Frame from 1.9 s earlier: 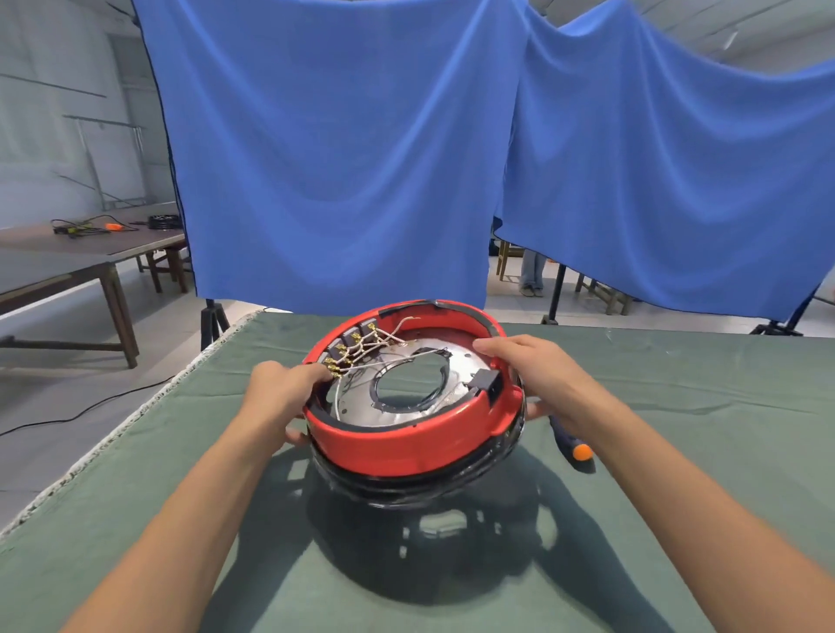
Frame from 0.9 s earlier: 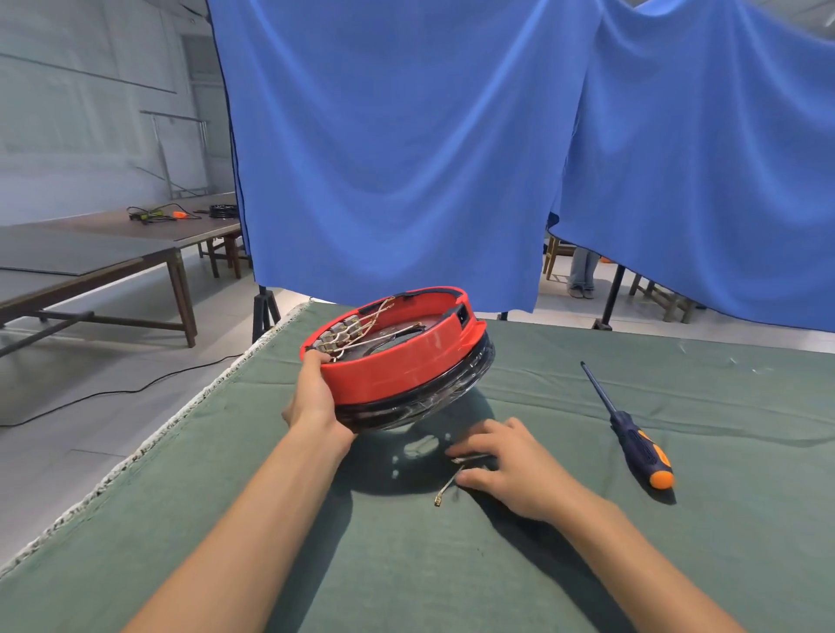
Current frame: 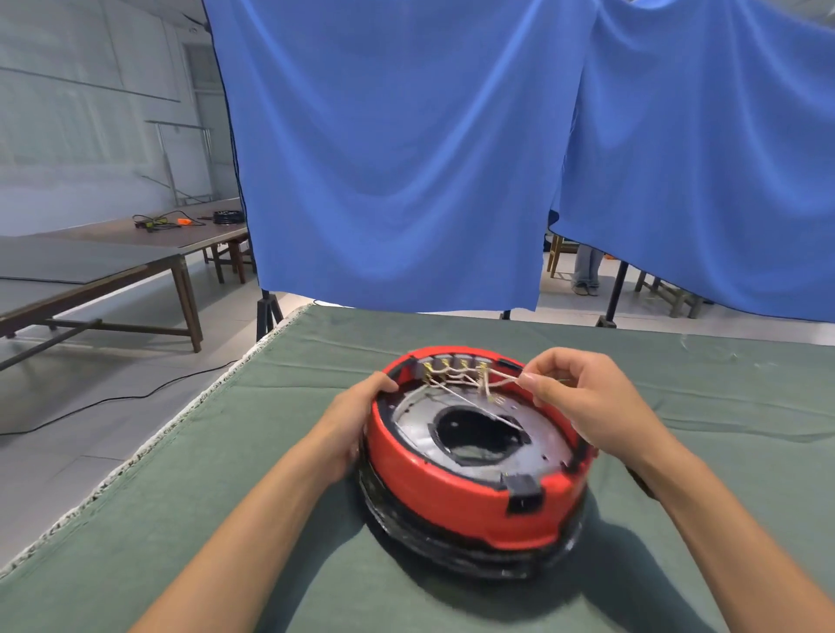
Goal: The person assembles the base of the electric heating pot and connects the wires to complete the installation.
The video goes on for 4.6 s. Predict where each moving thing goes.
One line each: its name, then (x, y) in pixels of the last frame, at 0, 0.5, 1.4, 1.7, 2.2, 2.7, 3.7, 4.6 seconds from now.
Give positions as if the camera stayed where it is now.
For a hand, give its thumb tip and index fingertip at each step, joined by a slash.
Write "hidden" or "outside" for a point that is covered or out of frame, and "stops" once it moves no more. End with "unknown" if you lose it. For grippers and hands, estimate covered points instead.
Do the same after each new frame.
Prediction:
red and black electric pot base: (475, 459) (500, 508) (502, 480) (502, 480) (502, 480) (505, 481) (522, 489) (523, 488)
white wire with brass terminals: (511, 378) (502, 412) (491, 389) (478, 370) (474, 389) (490, 425) (467, 429) (461, 431)
left hand: (399, 392)/(414, 402) (394, 452)/(383, 474) (446, 375)/(458, 394) (423, 374)/(429, 391) (449, 396)/(452, 411) (400, 425)/(398, 427) (442, 391)/(444, 391) (440, 398)/(451, 389)
right hand: (517, 379)/(519, 388) (494, 412)/(501, 422) (498, 382)/(510, 401) (508, 362)/(522, 374) (451, 393)/(450, 391) (464, 426)/(467, 428) (443, 432)/(438, 432) (441, 432)/(435, 434)

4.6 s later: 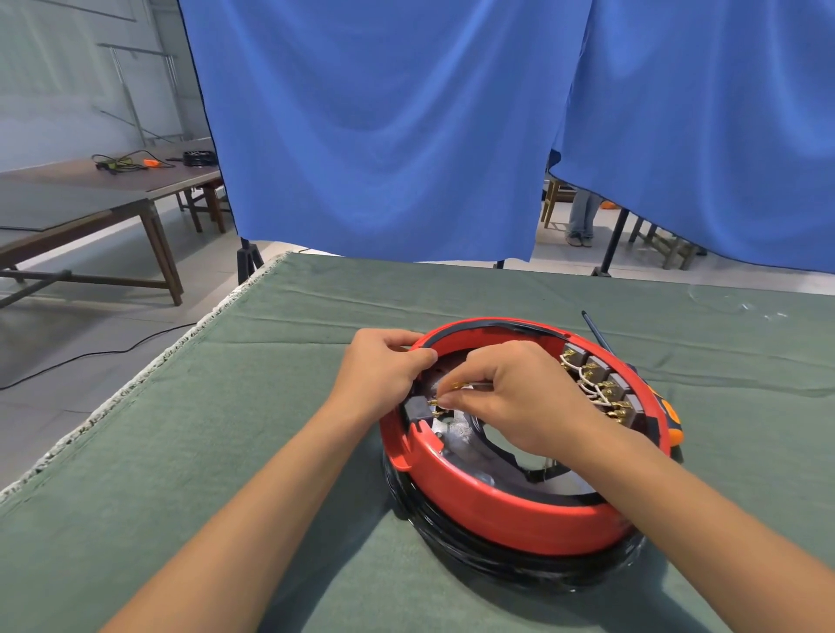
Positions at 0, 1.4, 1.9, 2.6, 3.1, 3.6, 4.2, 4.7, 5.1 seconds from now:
red and black electric pot base: (524, 452) (519, 461) (519, 461) (519, 461) (519, 461) (523, 458) (527, 448) (528, 444) (533, 474)
white wire with brass terminals: (459, 394) (532, 325) (533, 324) (462, 363) (464, 376) (516, 409) (456, 418) (465, 415) (468, 418)
left hand: (433, 354)/(446, 345) (495, 318)/(509, 353) (503, 357)/(507, 374) (450, 338)/(455, 369) (466, 310)/(441, 357) (425, 308)/(403, 358) (412, 337)/(397, 377) (425, 342)/(426, 396) (434, 346)/(454, 369)
right hand: (435, 393)/(428, 395) (539, 253)/(510, 243) (553, 262)/(533, 244) (472, 345)/(448, 342) (458, 345)/(449, 355) (455, 357)/(451, 368) (450, 403)/(449, 419) (461, 397)/(461, 410) (474, 387)/(468, 407)

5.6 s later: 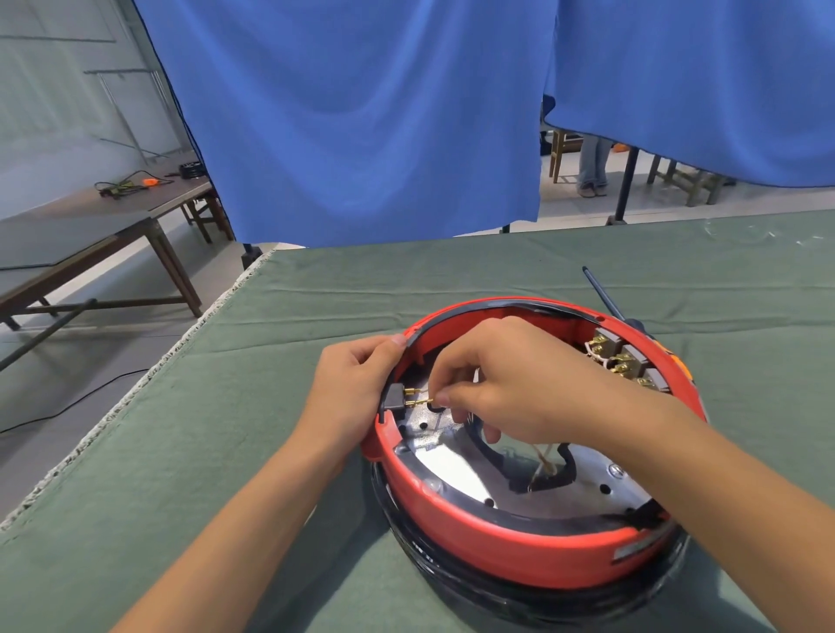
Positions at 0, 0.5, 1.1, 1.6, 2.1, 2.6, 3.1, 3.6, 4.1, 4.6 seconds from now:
red and black electric pot base: (532, 457) (535, 457) (538, 454) (539, 454) (544, 452) stops
white wire with brass terminals: (441, 411) (438, 417) (440, 417) (439, 415) (486, 443) (436, 420) (441, 423) (436, 420) (437, 417) (430, 411)
left hand: (401, 334)/(426, 349) (403, 330)/(414, 361) (403, 328)/(411, 360) (403, 329)/(407, 369) (403, 330)/(406, 372) (402, 331)/(398, 379) stops
right hand: (430, 389)/(428, 406) (431, 391)/(436, 414) (430, 393)/(434, 414) (431, 392)/(435, 415) (434, 402)/(435, 420) (420, 397)/(422, 414) (428, 403)/(427, 404) (425, 402)/(436, 421) (421, 396)/(432, 415) (420, 398)/(427, 413)

